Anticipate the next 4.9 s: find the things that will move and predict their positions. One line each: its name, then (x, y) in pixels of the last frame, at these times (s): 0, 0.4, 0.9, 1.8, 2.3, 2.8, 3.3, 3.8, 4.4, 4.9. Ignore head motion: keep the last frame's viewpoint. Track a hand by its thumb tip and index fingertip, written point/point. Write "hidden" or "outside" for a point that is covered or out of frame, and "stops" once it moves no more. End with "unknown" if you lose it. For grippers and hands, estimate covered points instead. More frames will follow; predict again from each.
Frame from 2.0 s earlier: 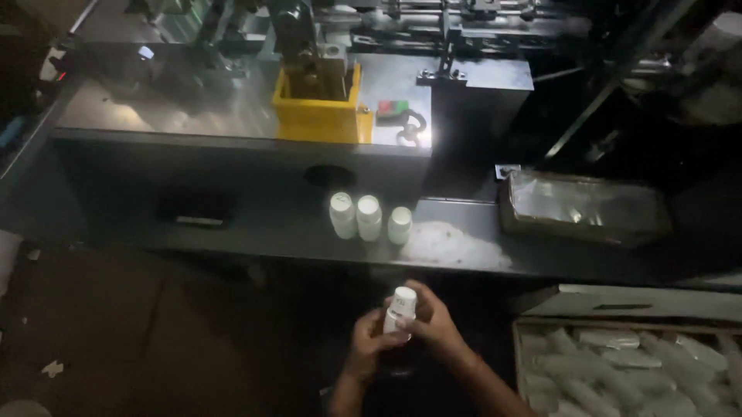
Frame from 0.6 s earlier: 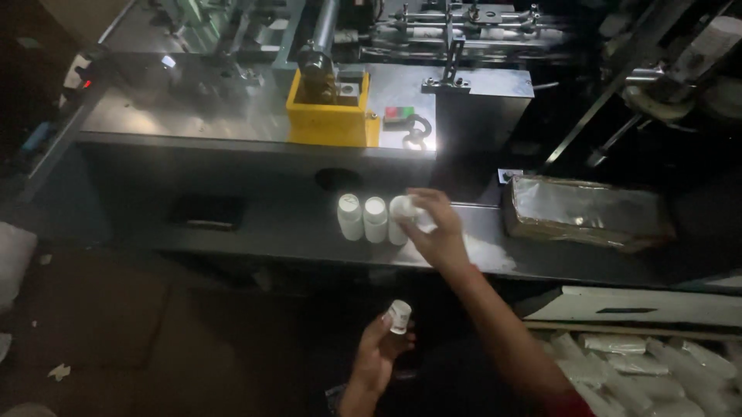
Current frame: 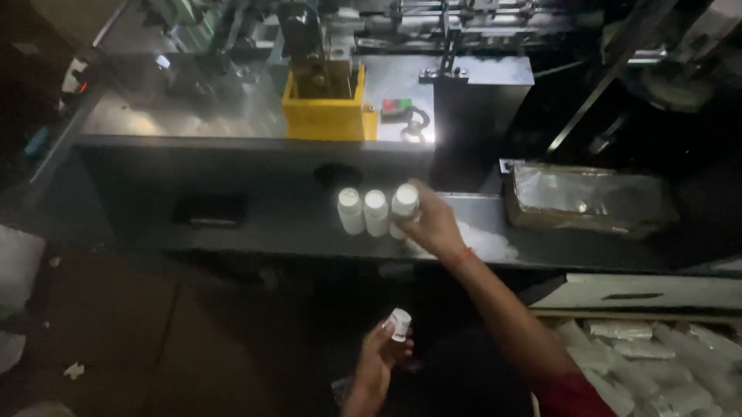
stack of white paper cups: (399, 227) (399, 227) (403, 214) (408, 208) (408, 208) (408, 208) (408, 208) (408, 208) (406, 256) (393, 317)
short stack of white paper cups: (399, 324) (404, 335) (402, 333) (313, 207) stops
short stack of white paper cups: (405, 200) (431, 227) hidden hidden hidden hidden hidden hidden hidden hidden
clear plastic sleeve: hidden hidden hidden (571, 205) (427, 307) (419, 304) (421, 305) (427, 326) (408, 251) (387, 326)
left hand: (392, 320)/(405, 319) (395, 323)/(409, 323) (402, 336)/(406, 327) (334, 218)/(319, 214) (436, 288)/(434, 263) (408, 286)/(409, 281) (403, 284)/(408, 298) (396, 302)/(395, 314) (384, 262)/(391, 253) (385, 293)/(397, 291)
right hand: (392, 220)/(401, 190) (422, 239)/(432, 216) (402, 227)/(406, 201) (564, 200)/(570, 193) (450, 302)/(447, 298) (430, 294)/(424, 285) (434, 289)/(419, 309) (440, 295)/(431, 303) (402, 230)/(406, 234) (407, 286)/(413, 293)

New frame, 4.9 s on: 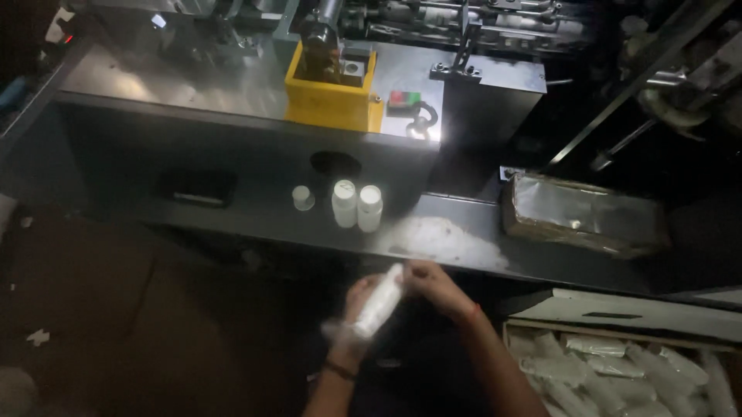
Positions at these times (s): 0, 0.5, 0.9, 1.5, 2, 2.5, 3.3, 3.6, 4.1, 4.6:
stack of white paper cups: (378, 305) (378, 365) (403, 363) hidden hidden hidden hidden hidden hidden hidden
clear plastic sleeve: (371, 313) (381, 349) (404, 355) hidden hidden hidden hidden hidden hidden hidden
clear plastic sleeve: hidden hidden hidden hidden (555, 201) (399, 321) (390, 309) (388, 306) (382, 289) (373, 214)
left hand: (372, 279)/(384, 278) (386, 321)/(392, 328) (409, 336)/(412, 339) (395, 331)/(394, 330) (387, 342)/(383, 336) (410, 336)/(411, 300) (375, 295)/(382, 291) (373, 281)/(377, 292) (354, 262)/(356, 273) (353, 227)/(359, 225)
right hand: (397, 276)/(402, 283) (394, 361)/(398, 351) (413, 339)/(414, 324) (544, 353)/(527, 319) (566, 211)/(568, 203) (414, 326)/(416, 323) (399, 298)/(397, 300) (407, 285)/(383, 292) (414, 258)/(402, 261) (380, 206)/(385, 199)

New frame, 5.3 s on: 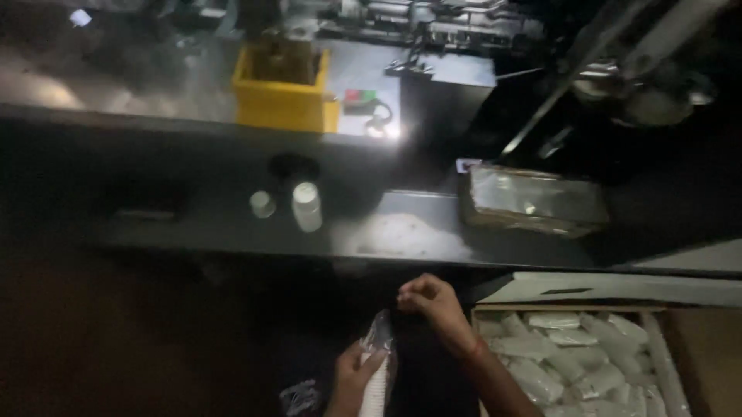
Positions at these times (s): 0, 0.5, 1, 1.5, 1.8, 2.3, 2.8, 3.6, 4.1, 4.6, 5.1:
stack of white paper cups: (374, 385) (451, 374) hidden hidden hidden hidden hidden hidden hidden hidden hidden
clear plastic sleeve: (377, 365) (451, 370) hidden hidden hidden hidden hidden hidden hidden hidden hidden
stack of white paper cups: (706, 49) (706, 49) (706, 49) (450, 241) (335, 328) (273, 256) (308, 264) (344, 222) stops
short stack of white paper cups: hidden hidden hidden hidden hidden hidden hidden (665, 72) (670, 74) (503, 236) (372, 363)
left hand: (380, 351)/(383, 356) (366, 342)/(363, 339) (366, 345)/(362, 346) (343, 334)/(340, 329) (327, 319)/(308, 299) (281, 332)/(305, 325) (325, 349)/(323, 344) (325, 343)/(321, 343) (326, 330)/(323, 330) (329, 338)/(324, 335) (363, 358)/(362, 330)
right hand: (402, 310)/(405, 306) (460, 379)/(451, 349) (683, 88)/(738, 27) unknown

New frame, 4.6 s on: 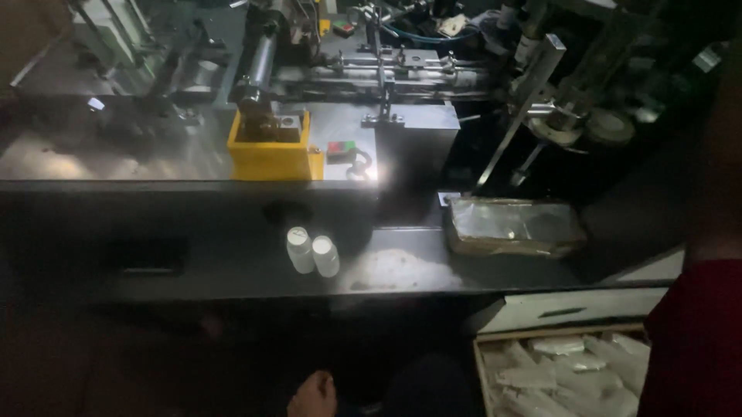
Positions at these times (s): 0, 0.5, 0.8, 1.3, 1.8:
stack of white paper cups: (326, 256) (326, 256) (326, 256) (313, 251) (331, 228)
short stack of white paper cups: (469, 245) (372, 393) (383, 364) (336, 383) (341, 379)
left hand: (329, 379)/(325, 377) (364, 391)/(360, 364) (373, 368)/(371, 350) (335, 381)/(332, 373) (345, 383)/(336, 373)
right hand: (524, 100)/(536, 69) (383, 405)/(365, 381) (388, 368)/(386, 347) (305, 258)/(309, 233) (319, 248)/(325, 220)

